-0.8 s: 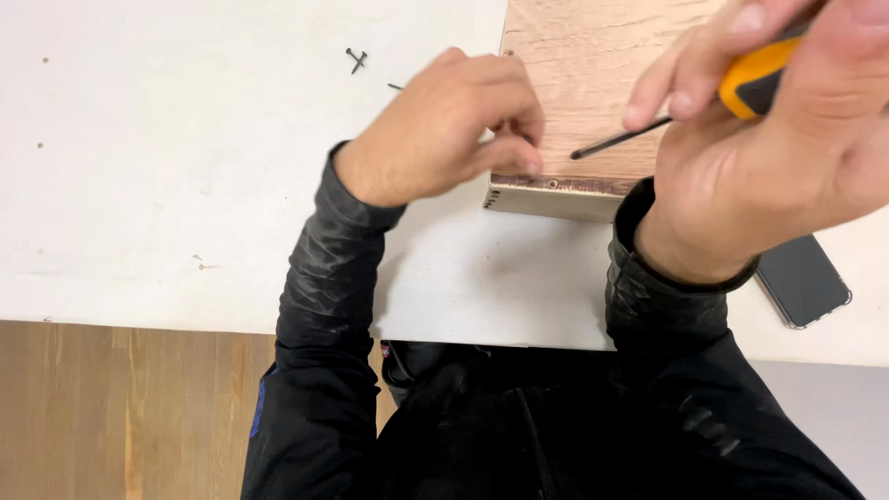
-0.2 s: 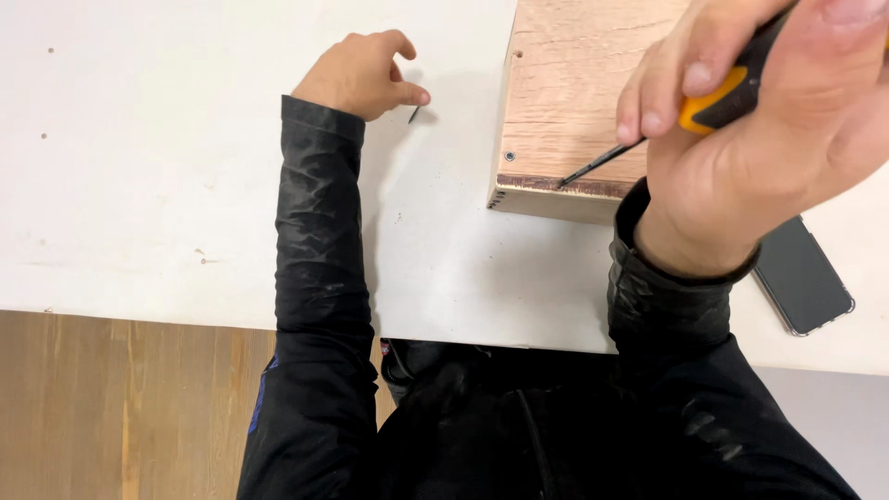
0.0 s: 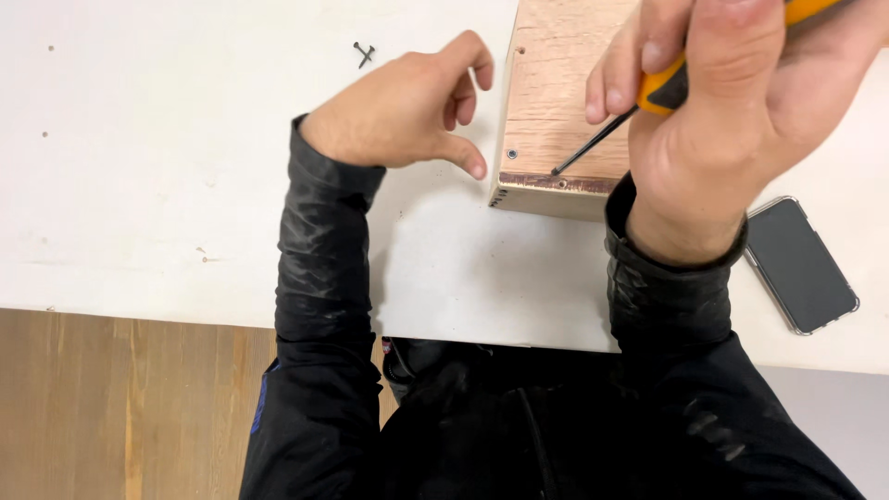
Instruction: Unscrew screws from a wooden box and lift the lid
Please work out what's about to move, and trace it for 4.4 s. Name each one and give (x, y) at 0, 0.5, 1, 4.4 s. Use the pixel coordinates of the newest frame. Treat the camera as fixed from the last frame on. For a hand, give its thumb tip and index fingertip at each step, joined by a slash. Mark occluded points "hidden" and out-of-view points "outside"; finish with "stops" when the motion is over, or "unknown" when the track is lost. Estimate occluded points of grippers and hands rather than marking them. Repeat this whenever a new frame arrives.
yellow and black screwdriver: (667, 87) (649, 100) (648, 109) (653, 97)
wooden box: (608, 92) (620, 111) stops
left hand: (479, 173)/(473, 86) (546, 225)/(589, 102) (543, 218)/(582, 110) (607, 184)/(576, 159)
right hand: outside outside outside (829, 62)/outside

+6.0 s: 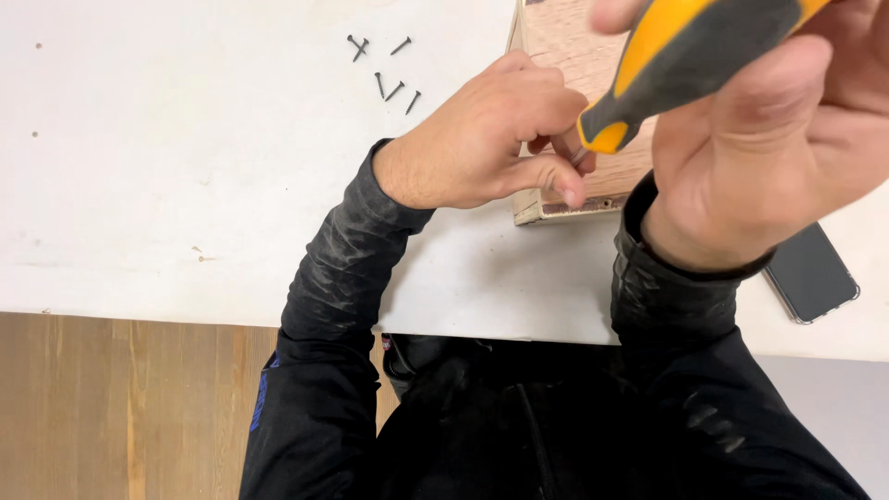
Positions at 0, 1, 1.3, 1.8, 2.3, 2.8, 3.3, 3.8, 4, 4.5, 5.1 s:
yellow and black screwdriver: (646, 86) (670, 98) (656, 85) (643, 92) (633, 87) (644, 70) (688, 89) (721, 98) (728, 101) (886, 154) (801, 199)
wooden box: (618, 103) (617, 103) (618, 105) (615, 103) (614, 102) (611, 105) (612, 111) (612, 111) (612, 111) (612, 111) (675, 137)
black screw: hidden hidden hidden hidden hidden hidden (568, 172) (390, 97) (408, 96) hidden hidden
left hand: (587, 202)/(565, 167) (579, 203)/(577, 158) (587, 201)/(557, 160) (583, 219)/(577, 163) (576, 192)/(560, 158) (604, 192)/(579, 157) (576, 192)/(560, 179) (402, 80)/(401, 87) (401, 80)/(400, 86) (499, 98)/(497, 35) (562, 135)/(497, 148)
right hand: (773, 47)/outside (710, 70)/outside (701, 60)/outside (684, 78)/outside (683, 63)/outside (684, 70)/outside (800, 38)/(752, 36) (847, 44)/(779, 87) (848, 45)/(780, 100) outside/(888, 90) (861, 133)/(782, 172)

